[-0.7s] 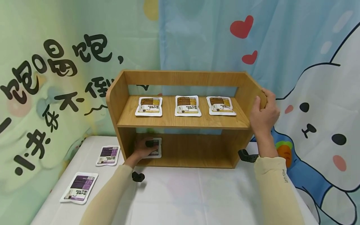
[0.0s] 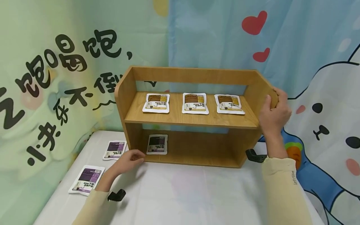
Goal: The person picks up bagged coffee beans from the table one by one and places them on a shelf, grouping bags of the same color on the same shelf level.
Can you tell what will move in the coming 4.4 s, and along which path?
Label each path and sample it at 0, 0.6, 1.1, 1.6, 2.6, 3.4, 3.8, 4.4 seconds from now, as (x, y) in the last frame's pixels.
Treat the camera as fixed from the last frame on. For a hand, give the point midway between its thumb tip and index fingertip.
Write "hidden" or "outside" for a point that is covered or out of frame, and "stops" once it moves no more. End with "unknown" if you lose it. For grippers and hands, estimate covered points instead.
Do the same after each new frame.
purple and white coffee bag: (115, 150) (115, 150) (118, 149) (114, 153) (113, 170) (154, 174) (171, 166) (185, 151)
left hand: (158, 155) (132, 146) (136, 145) (133, 147) (133, 162) (170, 165) (187, 158) (199, 145)

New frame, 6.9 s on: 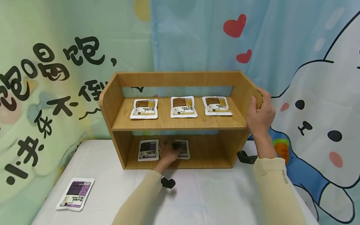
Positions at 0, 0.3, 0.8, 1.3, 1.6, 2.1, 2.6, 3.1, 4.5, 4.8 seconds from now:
purple and white coffee bag: (76, 194) (76, 194) (76, 194) (76, 194) (77, 192) (77, 194) (86, 194) (101, 191) (165, 160) (176, 153)
left hand: (190, 142) (187, 146) (160, 159) (115, 170) (99, 180) (98, 187) (107, 186) (123, 181) (182, 154) (192, 148)

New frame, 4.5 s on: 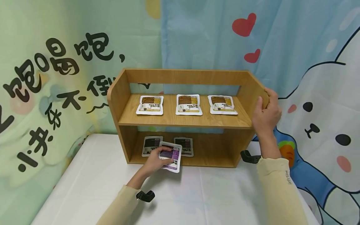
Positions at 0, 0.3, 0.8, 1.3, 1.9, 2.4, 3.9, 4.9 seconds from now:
purple and white coffee bag: (169, 156) (180, 150) (193, 145) (207, 145) (215, 147) (212, 147) stops
left hand: (185, 152) (195, 146) (207, 141) (219, 140) (227, 143) (225, 144) (223, 145) (219, 137)

